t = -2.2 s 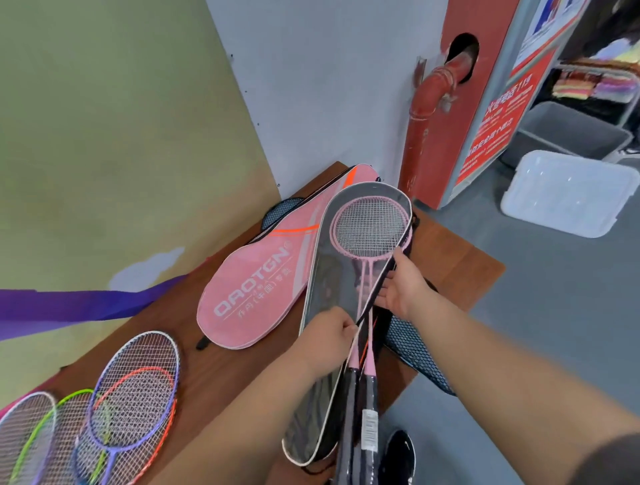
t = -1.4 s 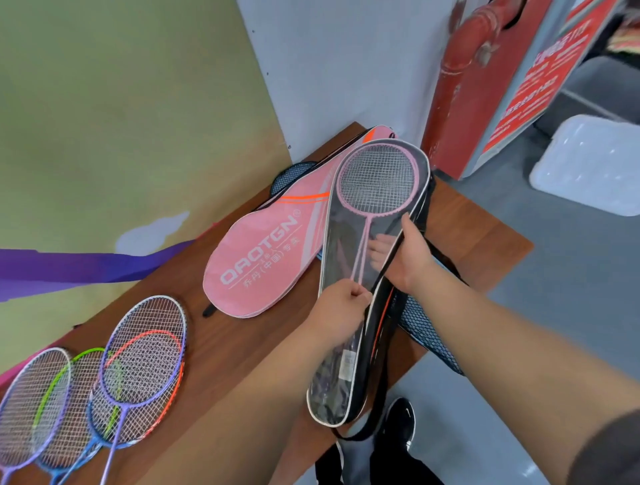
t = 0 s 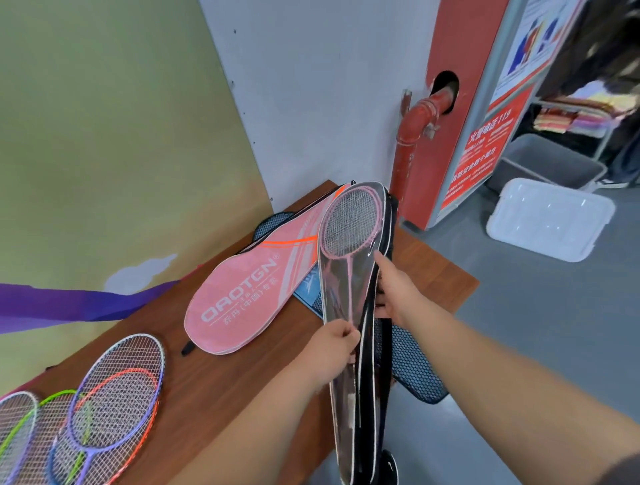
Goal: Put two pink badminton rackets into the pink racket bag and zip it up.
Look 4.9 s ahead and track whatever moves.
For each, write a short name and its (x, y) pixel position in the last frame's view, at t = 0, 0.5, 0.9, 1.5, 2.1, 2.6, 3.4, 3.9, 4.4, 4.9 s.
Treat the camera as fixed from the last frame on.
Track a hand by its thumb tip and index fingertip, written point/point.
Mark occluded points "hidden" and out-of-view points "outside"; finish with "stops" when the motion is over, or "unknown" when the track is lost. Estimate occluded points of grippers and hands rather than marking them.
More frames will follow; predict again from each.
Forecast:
black racket bag with clear front: (352, 305) (361, 285) (333, 296) (311, 304) (300, 305) (291, 313) (297, 320) (283, 316) (287, 324) (295, 311)
pair of pink badminton rackets: (350, 275) (347, 271) (327, 301) (299, 312) (267, 319) (283, 319) (289, 325) (278, 326) (264, 332) (267, 322)
left hand: (356, 332)/(358, 344) (335, 309)/(342, 305) (260, 273)/(288, 242) (232, 306)/(211, 291) (231, 307)/(196, 296) (223, 311)/(194, 302) (277, 309)/(279, 295) (246, 298)/(251, 294) (352, 297)/(343, 294) (344, 286)/(340, 289)
right hand: (370, 260)/(366, 276) (365, 289)/(359, 279) (373, 292)/(359, 287) (335, 294)/(333, 299) (224, 290)/(227, 289) (269, 281)/(274, 284) (303, 291)/(314, 298) (361, 280)/(368, 288) (363, 279)/(370, 286) (433, 263)/(433, 270)

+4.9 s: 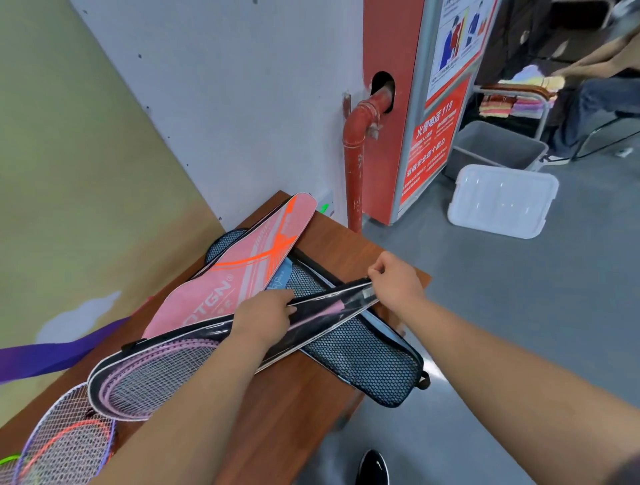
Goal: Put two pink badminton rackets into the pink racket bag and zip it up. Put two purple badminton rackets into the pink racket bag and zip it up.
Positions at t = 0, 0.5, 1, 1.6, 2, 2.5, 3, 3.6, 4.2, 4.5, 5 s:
black racket bag with clear front: (240, 338) (262, 331) (248, 331) outside hidden hidden hidden hidden hidden hidden hidden
pair of pink badminton rackets: (210, 355) (238, 351) (232, 351) (13, 478) outside hidden hidden hidden hidden hidden hidden
purple and white badminton racket: (55, 455) (55, 455) (55, 455) (55, 455) (55, 455) (55, 455) (55, 455) (55, 455) (55, 455) (55, 455) outside
left hand: (289, 303)/(287, 307) (279, 305)/(279, 306) (237, 296)/(232, 308) outside outside unknown
right hand: (375, 268)/(376, 275) (413, 264)/(415, 271) (323, 247)/(315, 255) (39, 294)/(48, 291) outside unknown

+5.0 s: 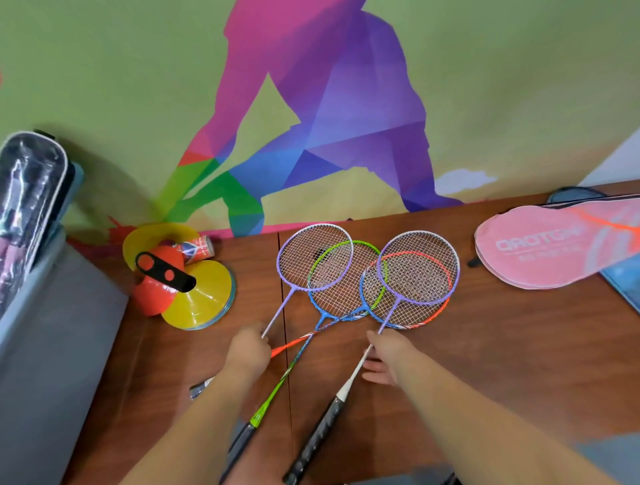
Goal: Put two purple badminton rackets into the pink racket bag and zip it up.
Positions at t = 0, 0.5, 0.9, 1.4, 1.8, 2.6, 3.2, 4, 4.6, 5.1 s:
pink racket bag with orange stripes: (565, 240) (565, 240) (565, 240) (565, 240) (565, 240) (565, 240) (565, 240) (565, 240) (552, 243) (557, 261)
purple and white badminton racket: (294, 288) (371, 277) (462, 281) (553, 286) (626, 282) outside outside outside outside outside
purple and white badminton racket: (399, 298) (423, 286) (479, 286) (556, 287) (635, 282) outside outside outside outside outside
left hand: (261, 343)/(268, 339) (332, 342)/(346, 327) (429, 346)/(440, 333) (536, 345)/(560, 333) (614, 342)/(612, 337) outside outside (566, 263)/(555, 257) (540, 237)/(530, 208) (535, 237)/(542, 229)
right hand: (365, 336)/(366, 339) (390, 330)/(389, 329) (450, 322)/(448, 321) (542, 323)/(539, 317) (612, 327)/(613, 320) outside outside outside outside outside

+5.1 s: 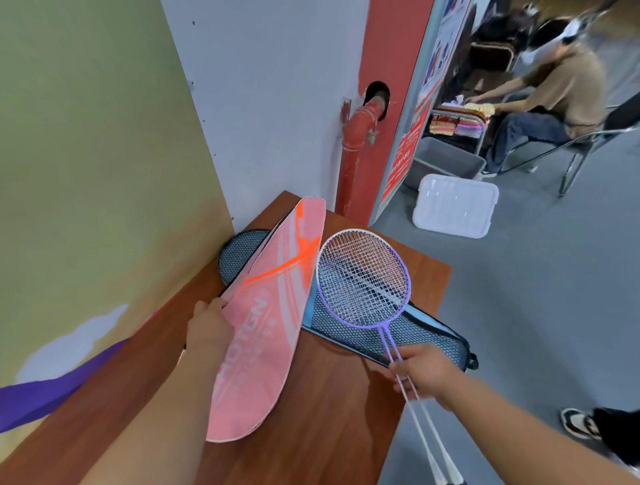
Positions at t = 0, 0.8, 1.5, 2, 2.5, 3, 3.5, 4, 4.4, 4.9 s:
pink racket bag with orange stripes: (265, 315) (322, 414) (360, 419) (359, 437) (345, 444) (292, 413) (283, 415) (265, 428) (253, 440) (260, 465)
purple and white badminton racket: (380, 327) (453, 372) (493, 417) (435, 413) (385, 383) (376, 408) (372, 439) (384, 458) outside outside
purple and white badminton racket: (386, 325) (415, 349) (437, 388) (389, 395) (347, 372) (367, 394) (361, 421) (370, 430) (382, 456) (367, 470)
left hand: (216, 330)/(221, 310) (266, 374)/(268, 366) (293, 376)/(288, 361) (330, 383)/(322, 375) (326, 384)/(320, 370) (281, 428)/(249, 447) (325, 468)/(315, 456) (340, 435)/(343, 433) (306, 460)/(308, 453) (320, 477)/(325, 420)
right hand: (395, 374)/(389, 365) (471, 381)/(468, 382) (500, 391)/(498, 400) (425, 404)/(423, 409) (393, 390)/(386, 408) (330, 385)/(326, 387) (290, 397)/(281, 396) (286, 353)/(274, 383) (347, 411)/(348, 419) outside/(401, 467)

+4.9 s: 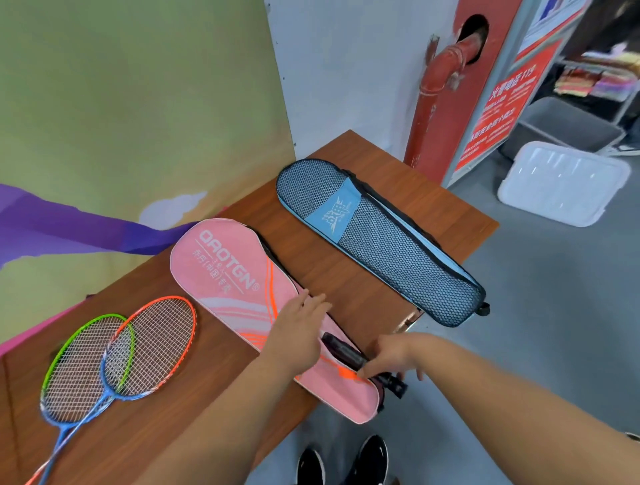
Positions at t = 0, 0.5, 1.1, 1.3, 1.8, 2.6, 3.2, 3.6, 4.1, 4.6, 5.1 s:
pink racket bag with orange stripes: (265, 308) (258, 318) (259, 335) (264, 325) (280, 316) (313, 280) (324, 280) (298, 271) (276, 280) (248, 282) (254, 284)
purple and white badminton racket: (342, 352) (342, 352) (347, 409) hidden hidden hidden hidden hidden hidden hidden hidden
purple and white badminton racket: (346, 347) (341, 337) (353, 389) hidden hidden hidden hidden hidden hidden hidden hidden
left hand: (308, 336)/(323, 304) (296, 339)/(300, 329) (326, 390)/(330, 376) (338, 367)/(337, 357) (349, 329)/(349, 320) (347, 284)/(336, 261) (241, 252)/(248, 243) (250, 270)/(252, 254) (241, 278)/(244, 244) (202, 270)/(217, 263) (290, 260)/(287, 258)
right hand: (356, 378)/(378, 361) (368, 373)/(382, 363) (379, 417)/(372, 405) (393, 424)/(357, 404) (396, 390)/(379, 374) (445, 311)/(438, 314) (438, 264)/(416, 255) (360, 268)/(355, 266) (243, 267)/(247, 258) (313, 245)/(320, 265) (312, 239)/(326, 263)

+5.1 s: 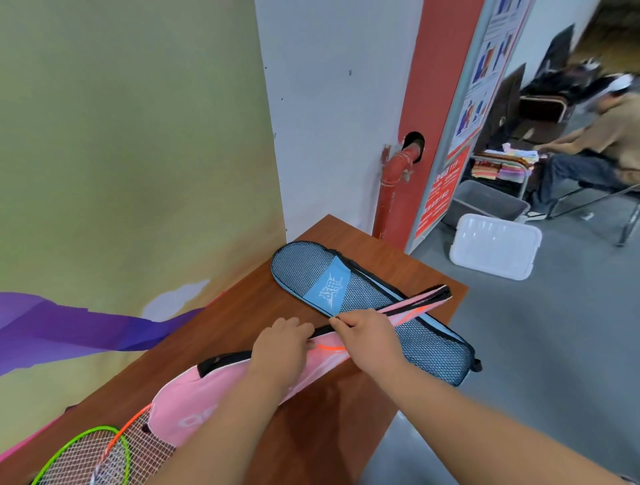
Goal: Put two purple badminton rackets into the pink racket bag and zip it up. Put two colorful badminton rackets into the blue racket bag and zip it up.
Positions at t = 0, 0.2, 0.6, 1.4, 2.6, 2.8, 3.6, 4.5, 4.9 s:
pink racket bag with orange stripes: (285, 370) (281, 372) (324, 359) (271, 410) hidden hidden hidden hidden hidden
pair of green and orange badminton rackets: (105, 455) (105, 455) (105, 455) (105, 455) (105, 455) (105, 455) (105, 455) (133, 467) (209, 370)
left hand: (311, 342)/(308, 340) (318, 334)/(308, 336) (338, 333)/(345, 340) (232, 364)/(220, 382) unknown
right hand: (334, 320)/(350, 341) (378, 302)/(388, 324) (480, 282)/(474, 292) (375, 267)/(369, 264) unknown

